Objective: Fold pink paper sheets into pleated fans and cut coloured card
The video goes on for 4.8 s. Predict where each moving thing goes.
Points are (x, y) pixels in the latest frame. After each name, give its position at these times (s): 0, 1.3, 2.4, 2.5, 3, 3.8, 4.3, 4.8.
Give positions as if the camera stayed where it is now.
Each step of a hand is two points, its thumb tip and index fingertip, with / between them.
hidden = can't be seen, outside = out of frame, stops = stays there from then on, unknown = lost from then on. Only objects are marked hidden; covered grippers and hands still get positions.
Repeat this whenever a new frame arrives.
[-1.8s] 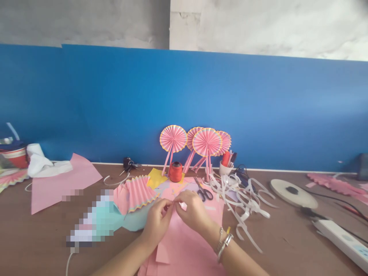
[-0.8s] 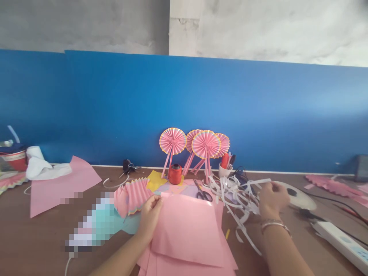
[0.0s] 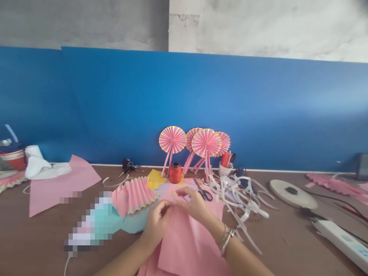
pink paper sheet: (187, 242) (184, 219) (189, 237) (188, 238) (184, 238) (178, 235) stops
left hand: (173, 206)/(175, 209) (158, 198)/(158, 196) (179, 198)/(182, 204) (178, 199)/(180, 205) (179, 198)/(180, 205) (174, 198)/(174, 203) (173, 195)/(172, 200) (173, 191)/(177, 198)
right hand: (173, 202)/(176, 194) (212, 197)/(212, 202) (194, 195)/(187, 191) (193, 196)/(185, 196) (189, 198)/(185, 200) (188, 201)/(180, 198) (187, 203)/(176, 193) (188, 202)/(177, 194)

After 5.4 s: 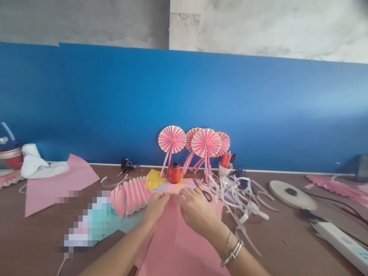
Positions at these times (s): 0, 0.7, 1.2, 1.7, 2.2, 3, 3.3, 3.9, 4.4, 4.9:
pink paper sheet: (175, 238) (176, 237) (178, 229) (194, 225) (188, 240) (194, 246) (193, 245) (190, 248) stops
thin white tape roll: hidden hidden hidden hidden hidden (232, 184) (210, 177) (189, 195) (182, 191) (182, 193)
left hand: (171, 197)/(168, 203) (170, 195)/(173, 198) (164, 187)/(164, 193) (156, 187)/(159, 184) (174, 200)/(178, 197) (189, 272)/(203, 262) (189, 231)/(198, 222) (177, 200)/(188, 192) (173, 190)/(173, 180) (172, 190)/(176, 187)
right hand: (185, 204)/(175, 198) (183, 202)/(171, 198) (188, 197)/(180, 185) (204, 198)/(196, 188) (192, 204)/(185, 200) (236, 179)/(233, 180) (216, 174)/(210, 171) (185, 203)/(184, 206) (189, 201)/(187, 203) (186, 204)/(187, 207)

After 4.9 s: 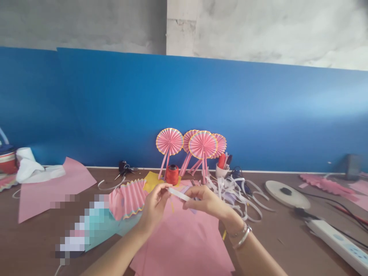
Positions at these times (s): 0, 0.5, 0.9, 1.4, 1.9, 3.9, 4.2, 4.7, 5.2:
thin white tape roll: (179, 194) (183, 189) (180, 190) (205, 190) (207, 189) (212, 209) (216, 208) (229, 203) (217, 213)
left hand: (170, 191)/(173, 188) (173, 198)/(179, 185) (173, 194)/(173, 195) (155, 180)/(151, 181) (153, 182)/(147, 179) (148, 217)/(151, 213) (150, 210)/(150, 208) (154, 198)/(159, 195) (151, 194)/(153, 191)
right hand: (184, 205)/(184, 208) (182, 197)/(187, 206) (179, 199)/(186, 206) (203, 190)/(208, 200) (208, 189)/(202, 191) (218, 221)/(215, 230) (216, 213)/(207, 214) (223, 194)/(222, 185) (208, 212)/(207, 213)

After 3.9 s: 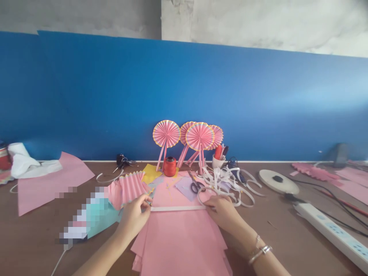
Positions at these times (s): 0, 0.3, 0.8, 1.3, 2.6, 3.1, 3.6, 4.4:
pink paper sheet: (181, 240) (181, 240) (181, 240) (181, 240) (181, 240) (181, 240) (181, 240) (177, 204)
thin white tape roll: (208, 197) (212, 195) (224, 191) (213, 200) (210, 209) stops
left hand: (147, 206)/(150, 203) (149, 200)/(149, 197) (152, 188)/(156, 185) (149, 184)/(151, 182) (150, 214)/(152, 211) (149, 213)/(151, 210) (149, 213)/(152, 210) (149, 216)/(153, 213)
right hand: (213, 208)/(210, 215) (211, 200)/(204, 202) (218, 183)/(217, 175) (204, 199)/(203, 200) (206, 215)/(201, 200) (208, 216)/(201, 201) (209, 216)/(201, 202) (209, 215)/(207, 199)

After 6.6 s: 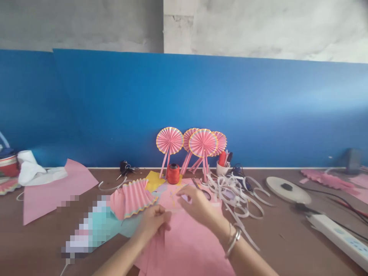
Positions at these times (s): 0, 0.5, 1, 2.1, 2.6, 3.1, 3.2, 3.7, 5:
pink paper sheet: (191, 244) (191, 245) (191, 246) (186, 247) (177, 222) (189, 241) (189, 243) (189, 245) (181, 248)
left hand: (173, 209)/(165, 218) (171, 214)/(168, 219) (171, 215)/(169, 224) (170, 212)/(170, 215) (157, 207)/(158, 197) (165, 227)/(180, 216) (170, 223)/(182, 216) (194, 265)/(195, 260) (162, 211)/(167, 212)
right hand: (186, 198)/(180, 196) (180, 206)/(177, 211) (176, 213)/(176, 222) (182, 214)/(179, 215) (204, 197)/(201, 195) (202, 196)/(200, 201) (199, 196)/(196, 200) (178, 206)/(179, 202) (181, 204)/(182, 200)

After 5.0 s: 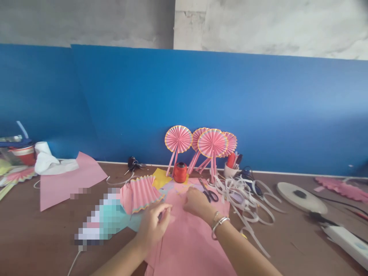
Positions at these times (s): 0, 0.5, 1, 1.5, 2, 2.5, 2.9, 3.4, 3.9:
narrow yellow paper strip: (179, 194) (179, 194) (180, 194) (176, 207) (181, 211) (180, 217) stops
left hand: (169, 209)/(173, 210) (166, 206)/(170, 207) (166, 207)/(170, 208) (164, 197)/(170, 204) (169, 206)/(165, 215) (165, 213)/(166, 218) (165, 213)/(165, 219) stops

